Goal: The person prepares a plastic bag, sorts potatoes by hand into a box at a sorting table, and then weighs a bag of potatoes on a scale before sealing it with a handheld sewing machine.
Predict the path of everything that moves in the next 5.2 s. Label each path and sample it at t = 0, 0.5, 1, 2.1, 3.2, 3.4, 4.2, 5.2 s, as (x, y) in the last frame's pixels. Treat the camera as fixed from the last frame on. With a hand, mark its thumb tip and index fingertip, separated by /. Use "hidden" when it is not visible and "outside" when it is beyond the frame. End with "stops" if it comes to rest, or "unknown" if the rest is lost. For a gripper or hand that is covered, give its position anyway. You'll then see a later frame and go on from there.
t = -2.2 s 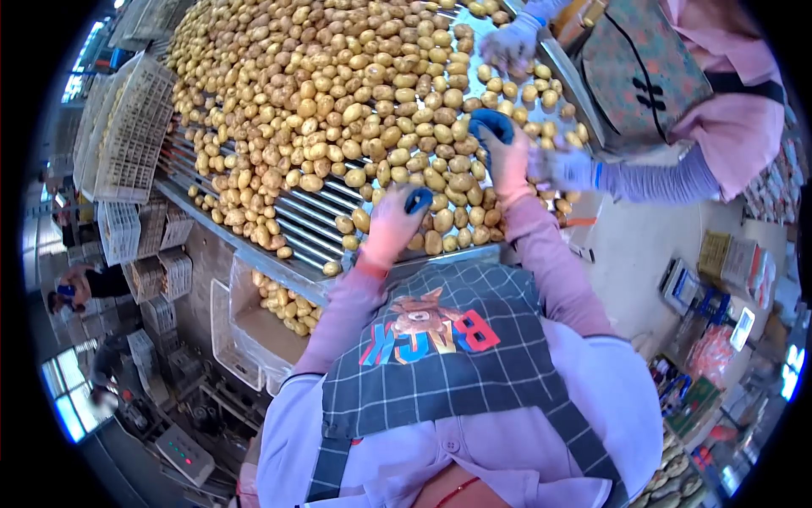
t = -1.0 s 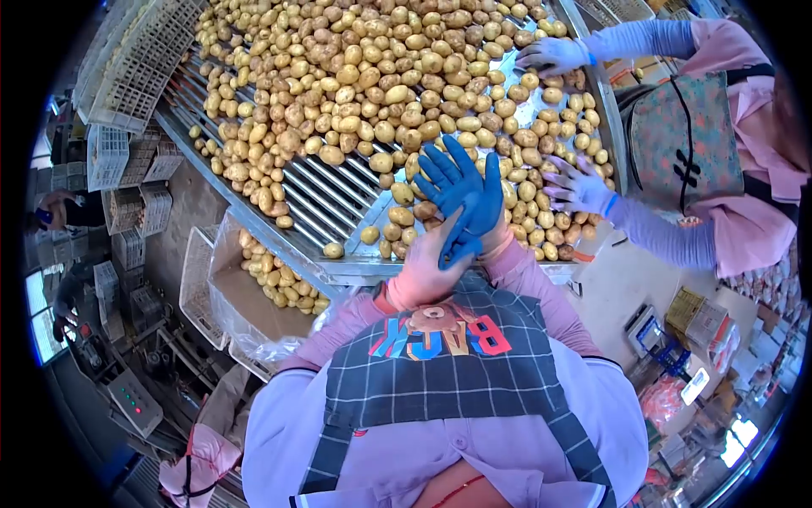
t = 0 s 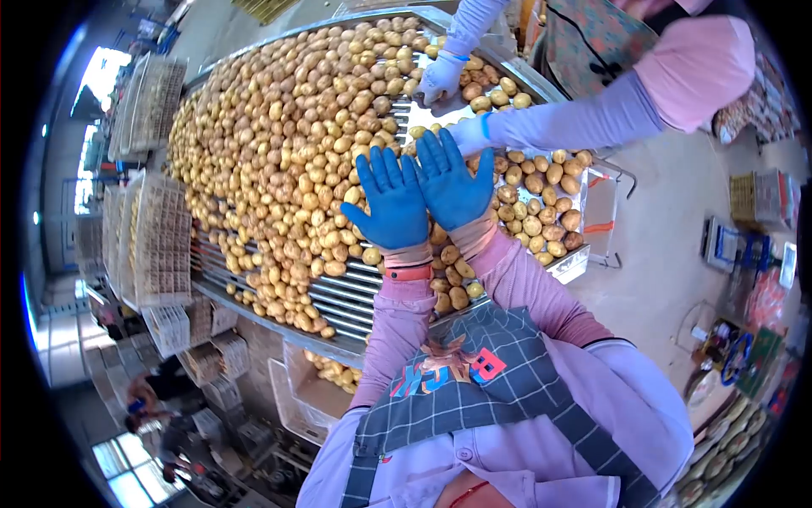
left hand: (339, 205)/(361, 154) (344, 193)/(368, 143) (340, 203)/(363, 152) (331, 215)/(349, 165) (439, 286)/(425, 249) (411, 295)/(393, 266) (400, 308)/(392, 289) (368, 227)/(351, 203)
right hand: (492, 149)/(442, 129) (498, 139)/(452, 118) (493, 146)/(446, 124) (478, 150)/(431, 132) (479, 160)/(430, 149) (442, 195)/(417, 181) (439, 257)/(421, 242) (391, 263)/(378, 247)

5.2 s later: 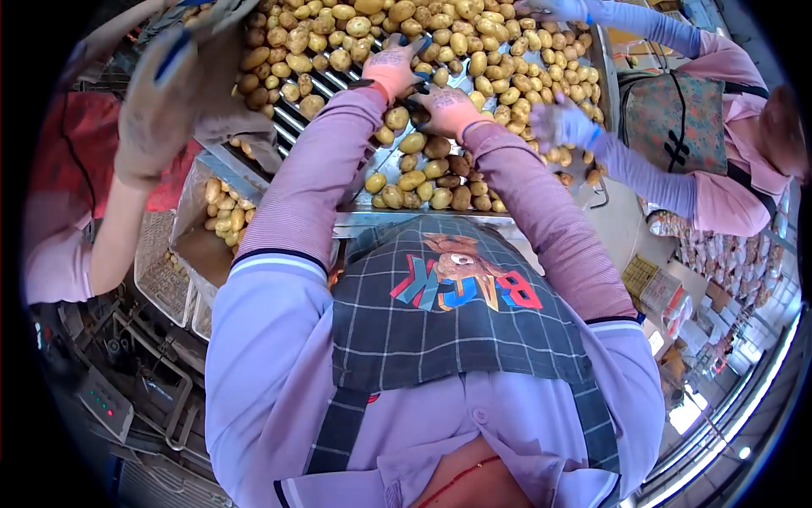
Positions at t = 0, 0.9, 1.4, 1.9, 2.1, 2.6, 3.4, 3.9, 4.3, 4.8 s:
handful of small potatoes: hidden hidden (408, 176) (404, 180) (403, 178) (417, 182) (417, 185) (417, 187) (425, 195) (373, 245)
left hand: (423, 73)/(425, 39) (373, 95)/(349, 78) (426, 183)/(421, 158) (394, 174)/(414, 158) (369, 162)/(404, 147) (396, 165)/(421, 151) (418, 168)/(433, 150) (449, 196)/(444, 168) (435, 182)/(440, 157) (355, 226)/(376, 231)
right hand: (422, 123)/(415, 98) (418, 173)/(406, 161) (423, 102)/(411, 82) (428, 68)/(411, 48) (436, 86)/(423, 65) (419, 103)/(420, 89) (434, 198)/(420, 177) (470, 110)/(466, 94) (419, 171)/(412, 150) (446, 135)/(443, 127)

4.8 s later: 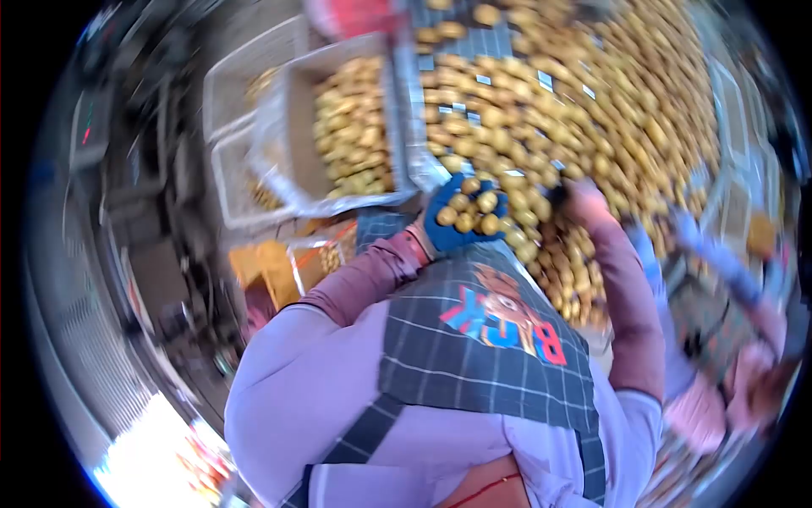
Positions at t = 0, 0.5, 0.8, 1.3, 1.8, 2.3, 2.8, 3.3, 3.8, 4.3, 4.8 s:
left hand: (471, 184)/(482, 202) (295, 286)/(309, 277) (363, 211)/(325, 191) (566, 300)/(597, 284) (572, 295)/(595, 279) (520, 233)/(538, 192) (540, 195)/(550, 175) (590, 143)/(587, 138) (587, 160)/(592, 156) (505, 123)/(512, 111) (564, 169)/(567, 160)
right hand: (559, 197)/(562, 189) (282, 174)/(275, 122) (523, 201)/(524, 181) (620, 318)/(626, 285) (616, 298)/(619, 270) (608, 253)/(627, 252) (612, 248)/(634, 246) (589, 252)/(611, 244) (571, 263)/(591, 248) (585, 229)/(613, 217) (639, 297)/(645, 271)

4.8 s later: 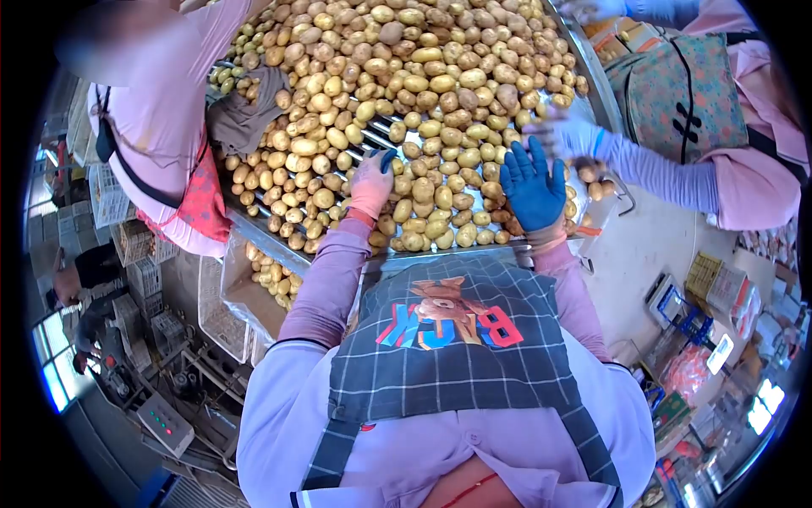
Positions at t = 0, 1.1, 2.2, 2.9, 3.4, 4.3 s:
left hand: (391, 164)/(388, 153) (383, 211)/(375, 189) (354, 157)/(352, 153) (331, 239)/(320, 228) (329, 222)/(322, 219) (347, 375)/(338, 392)
right hand: (558, 163)/(532, 139) (500, 213)/(497, 188) (468, 217)/(452, 195) (445, 167)/(426, 156) (435, 213)/(424, 199) (369, 238)/(346, 237)

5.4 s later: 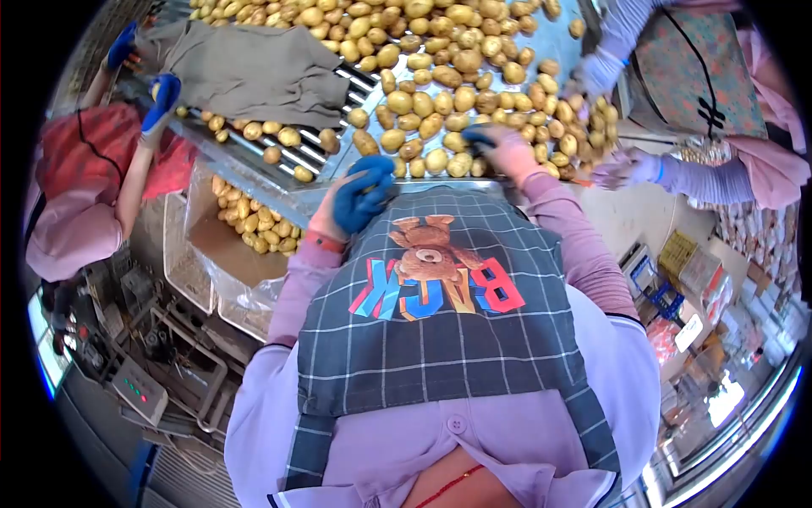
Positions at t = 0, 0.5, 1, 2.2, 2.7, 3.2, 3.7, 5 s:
clear orange-striped bag of potatoes: hidden hidden (562, 175) (607, 255) (598, 294) (591, 293) (603, 279) (669, 303)
metal bag-holder stand: hidden hidden hidden (616, 277) (620, 321) (613, 304) (619, 322) (613, 291)
left hand: (378, 180)/(386, 164) (334, 327)/(344, 330) (434, 351)/(426, 357) (636, 302)/(628, 301) (636, 313)/(635, 310) (627, 318)/(628, 314) (640, 315)/(638, 312) (708, 315)/(707, 316)
right hand: (474, 145)/(471, 132) (388, 197)/(369, 177) (581, 201)/(578, 195) (664, 266)/(659, 264) (650, 325)/(646, 334) (627, 317)/(628, 310) (616, 352)/(611, 348) (674, 348)/(677, 347)

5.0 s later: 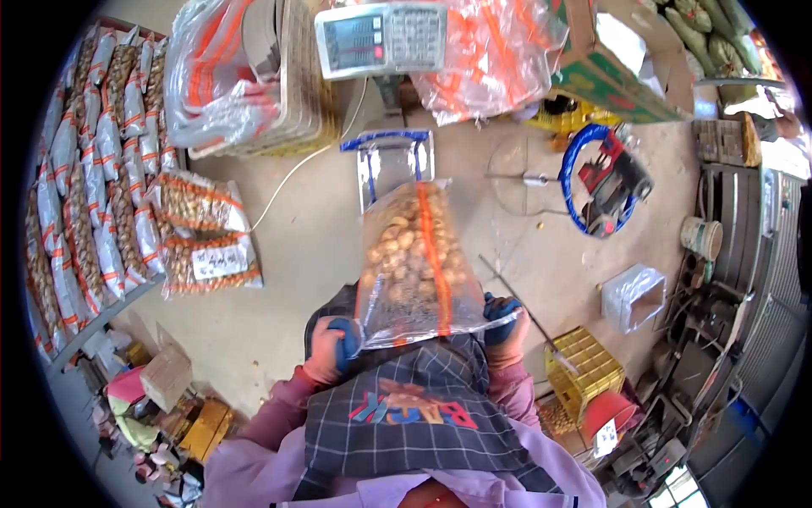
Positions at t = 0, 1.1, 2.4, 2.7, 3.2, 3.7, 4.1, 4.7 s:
clear orange-striped bag of potatoes: (415, 260) (384, 171) stops
metal bag-holder stand: (529, 314) (529, 314) (529, 314) (529, 314) (529, 314) (500, 399) (536, 400) (513, 361)
empty clear orange-striped plastic bag: (488, 57) (584, 61) (503, 412) (523, 406) (555, 392) (498, 402) (520, 398) (502, 379)
left hand: (345, 331)/(353, 335) (398, 268)/(398, 219) (497, 373)/(498, 365) (496, 363)/(499, 353) (539, 340)/(540, 334) (446, 403)/(438, 400) (476, 411)/(473, 402) (393, 203)/(402, 197)
right hand: (509, 297)/(505, 311) (689, 85)/(675, 68) (517, 388)/(520, 383) (529, 391)/(533, 385) (564, 366)/(566, 365) (497, 426)/(504, 415) (514, 410)/(526, 402) (413, 276)/(412, 252)

